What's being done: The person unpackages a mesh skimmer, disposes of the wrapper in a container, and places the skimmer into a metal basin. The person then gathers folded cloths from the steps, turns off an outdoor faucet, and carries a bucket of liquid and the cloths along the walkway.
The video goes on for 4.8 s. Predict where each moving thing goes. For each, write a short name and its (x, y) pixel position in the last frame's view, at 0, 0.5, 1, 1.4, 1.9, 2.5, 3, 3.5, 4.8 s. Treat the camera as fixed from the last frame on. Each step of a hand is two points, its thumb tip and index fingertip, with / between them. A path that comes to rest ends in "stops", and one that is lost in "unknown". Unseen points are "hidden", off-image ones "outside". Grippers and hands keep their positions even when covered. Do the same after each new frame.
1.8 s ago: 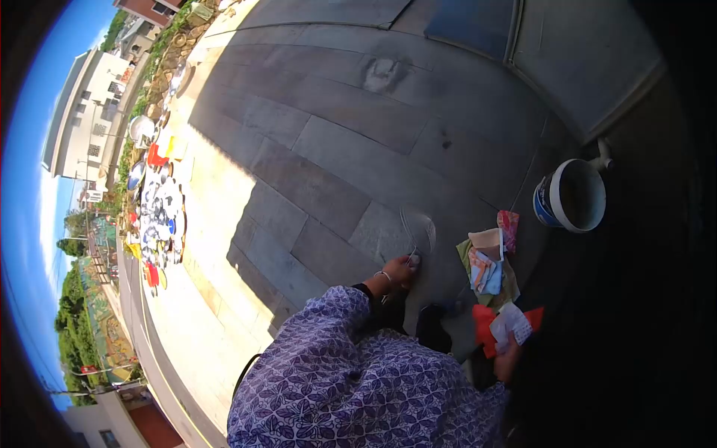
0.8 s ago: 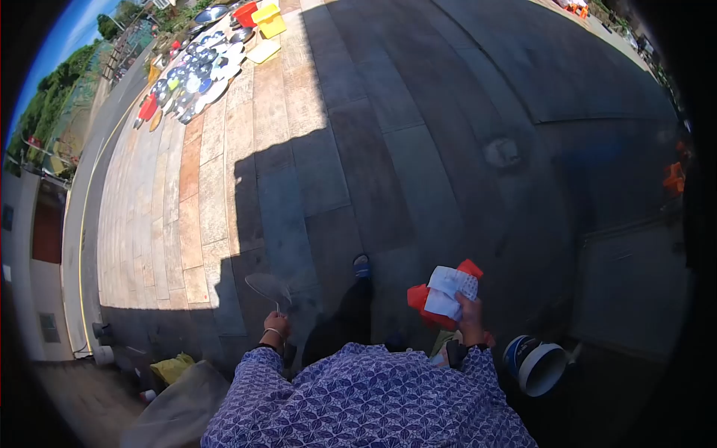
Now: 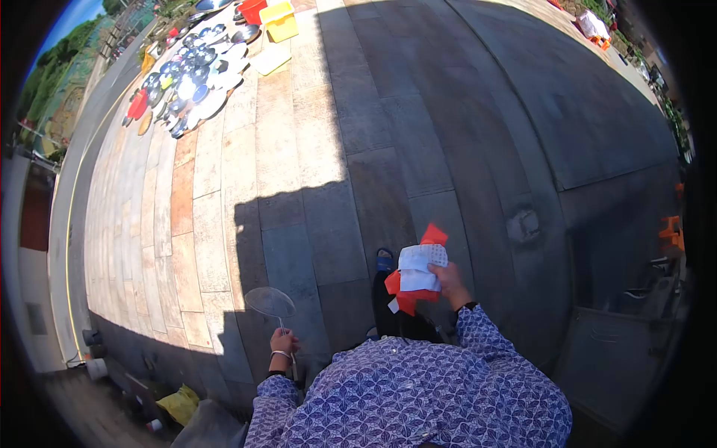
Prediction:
wire mesh skimmer: (272, 308) (267, 242) (255, 99) (266, 71) (256, 37) (277, 17) (300, 17) (359, 38) hidden
red and white wrapper: (418, 270) (380, 137) (357, 64) (335, 37) (310, 5) (275, 17) (275, 17) (275, 17) hidden
left hand: (292, 332)/(291, 332) (283, 255)/(281, 256) (266, 111)/(264, 113) (276, 72)/(275, 74) (266, 35)/(265, 37) (291, 7)/(291, 8) (316, 5)/(316, 6) (361, 25)/(363, 26) (451, 150)/(453, 152)
right hand: (430, 263)/(428, 256) (383, 98)/(380, 96) (351, 21)/(350, 22) (327, 0)/(327, 2) outside outside (290, 4)/(291, 7) (285, 14)/(286, 18) (307, 223)/(311, 224)

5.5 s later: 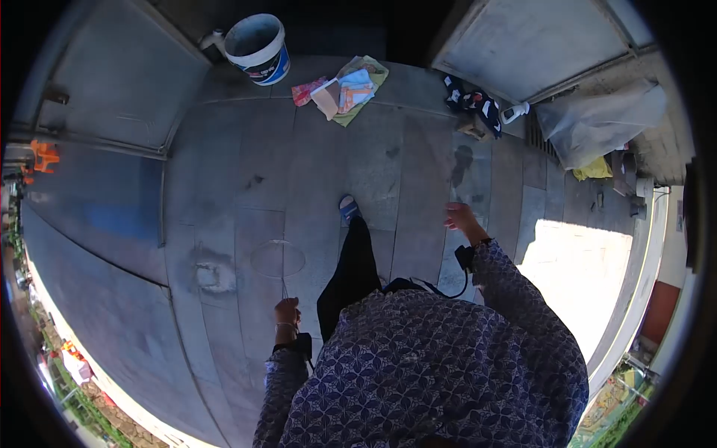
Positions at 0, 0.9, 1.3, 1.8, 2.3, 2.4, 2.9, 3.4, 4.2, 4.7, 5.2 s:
wire mesh skimmer: (279, 265) (282, 91) (293, 104) (293, 107) (297, 107) (295, 106) (314, 106) (305, 112) (297, 101) (318, 105) (301, 102)
bundle of folded cloths: (350, 90) (350, 90) (350, 90) (350, 90) (350, 90) (348, 89) (320, 108) (314, 105) (325, 116) (348, 119) (334, 112)
pink patterned cloth: (307, 92) (307, 92) (307, 92) (307, 92) (307, 92) (307, 92) (307, 92) (307, 92) (310, 77) (330, 108) (316, 109)
left hand: (294, 296)/(295, 301) (295, 99)/(298, 101) (303, 108)/(306, 109) (305, 108)/(307, 111) (308, 108)/(311, 111) (308, 107)/(310, 109) (305, 100)/(314, 108) (308, 106)/(307, 108) (320, 109)/(315, 105) (331, 115)/(332, 108) (316, 113)/(314, 111)
right hand: (445, 211)/(444, 207) (368, 82)/(366, 82) (331, 83)/(328, 79) (313, 103)/(311, 101) (343, 84)/(335, 78) (344, 85)/(338, 81) (321, 106)/(319, 99) (309, 82)/(309, 81) (317, 79)/(316, 78) (336, 105)/(332, 109) (269, 40)/(276, 46)

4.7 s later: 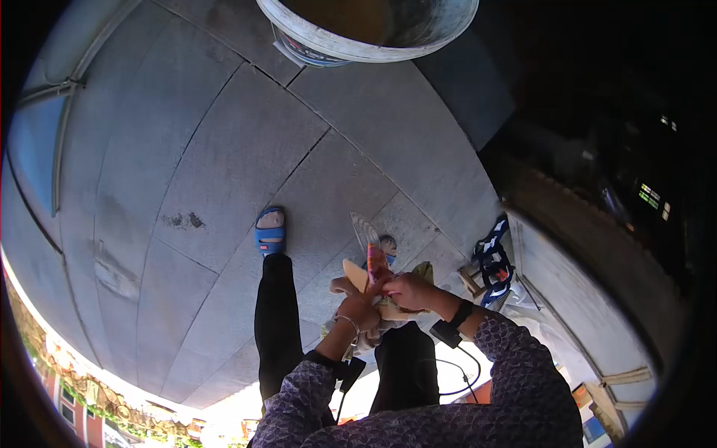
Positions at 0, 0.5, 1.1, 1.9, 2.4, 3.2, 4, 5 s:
wire mesh skimmer: (365, 235) (345, 235) (278, 291) (371, 353) (417, 416) (357, 445) outside outside
bundle of folded cloths: (387, 300) (380, 296) (357, 362) (338, 413) (354, 440) outside outside outside
pink patterned cloth: (378, 263) (359, 273) (312, 345) (363, 413) (359, 437) outside outside outside
white and blue bucket: (364, 25) (364, 25) (277, 37) (237, 75) (237, 75) hidden hidden hidden
left hand: (375, 314)/(382, 280) (359, 325)/(356, 301) (323, 402)/(318, 377) (331, 440)/(348, 418) outside/(370, 446) outside outside outside
right hand: (392, 296)/(382, 291) (433, 55)/(417, 64) (308, 109)/(311, 98) (343, 388)/(341, 381) (380, 439)/(381, 432) (354, 446)/(353, 445) outside outside

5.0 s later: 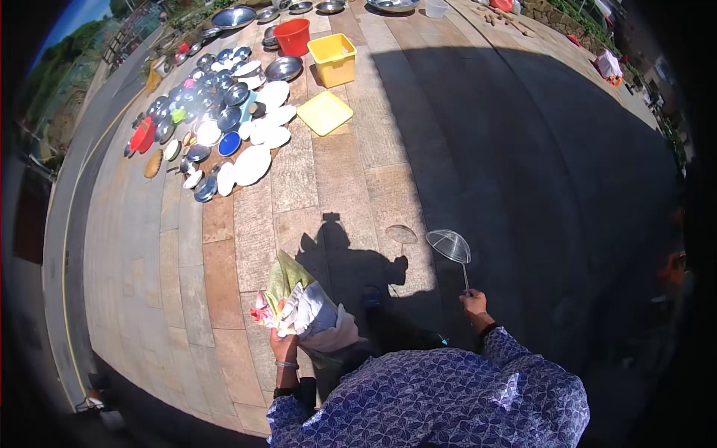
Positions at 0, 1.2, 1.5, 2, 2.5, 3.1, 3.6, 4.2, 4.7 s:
wire mesh skimmer: (451, 252) (320, 57) (291, 41) (283, 70) (275, 96) (271, 106) (286, 85) (309, 58) (350, 41)
bundle of folded cloths: (307, 310) (274, 102) (274, 94) (282, 99) (298, 111) (296, 116) (289, 107) (286, 88) (302, 66)
pink patterned cloth: (262, 310) (242, 107) (245, 103) (259, 110) hidden hidden (267, 121) (273, 91) (278, 67)
left hand: (293, 327)/(284, 315) (261, 111)/(258, 108) (263, 103)/(258, 102) (274, 101)/(273, 107) (287, 113)/(288, 121) (287, 118)/(289, 126) (281, 111)/(282, 116) (273, 93)/(272, 95) (291, 67)/(290, 70)
right hand: (461, 295)/(463, 290) (341, 65)/(345, 66) (312, 49)/(315, 49) (301, 74)/(305, 73) (295, 96)/(298, 96) (291, 102)/(293, 102) (304, 83)/(307, 83) (325, 65)/(329, 66) (360, 53)/(362, 55)

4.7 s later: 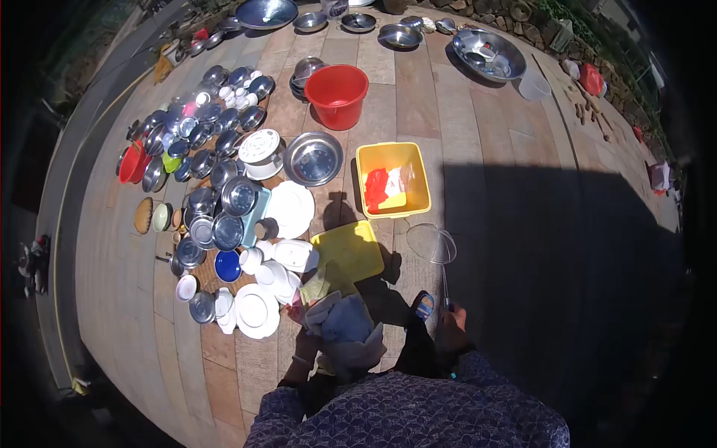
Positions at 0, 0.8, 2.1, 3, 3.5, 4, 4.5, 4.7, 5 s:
wire mesh skimmer: (435, 251) (525, 149) (481, 32) (457, 9) (454, 15) (452, 30) (442, 29) stops
bundle of folded cloths: (339, 319) (492, 210) (446, 32) (435, 7) (441, 10) (435, 26) (435, 14) (438, 4) outside
pink patterned cloth: (296, 305) (458, 193) (422, 24) hidden hidden hidden hidden hidden outside
left hand: (319, 328)/(318, 318) (480, 210)/(472, 205) (442, 33)/(438, 32) (431, 1)/(426, 3) (437, 3)/(430, 7) (428, 17)/(422, 21) (428, 6)/(422, 10) outside outside
right hand: (441, 309)/(442, 310) (546, 195)/(545, 201) (498, 34)/(498, 37) (470, 3)/(467, 5) (463, 11)/(463, 13) (454, 26)/(457, 28) (455, 28)/(455, 32) (468, 36)/(468, 39) (477, 27)/(477, 33)

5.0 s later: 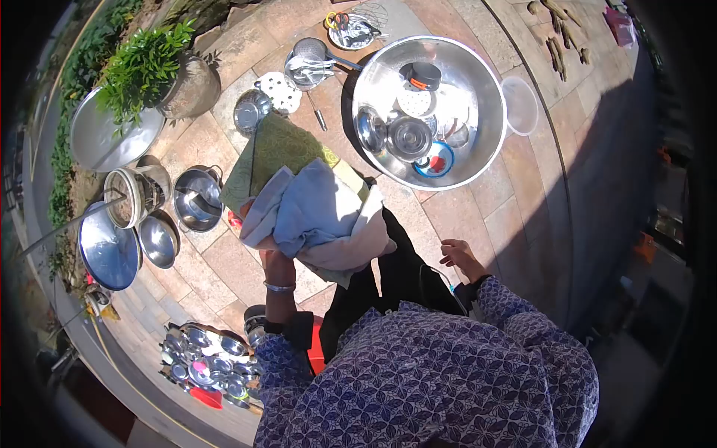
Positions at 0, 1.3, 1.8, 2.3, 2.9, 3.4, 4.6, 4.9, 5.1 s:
bundle of folded cloths: (308, 204) (549, 325) (573, 311) (602, 281) (611, 193) (614, 118) hidden hidden outside
pink patterned cloth: (233, 218) (560, 307) (583, 288) (613, 260) (614, 170) (612, 99) hidden hidden outside
left hand: (291, 238)/(284, 222) (543, 339)/(548, 325) (571, 316)/(572, 303) (601, 285)/(603, 273) (610, 200)/(609, 185) (617, 125)/(611, 111) unknown
right hand: (441, 246)/(441, 242) (542, 336)/(541, 325) (567, 328)/(566, 320) (542, 333)/(538, 331) (590, 270)/(586, 270) (614, 196)/(611, 194) outside outside outside

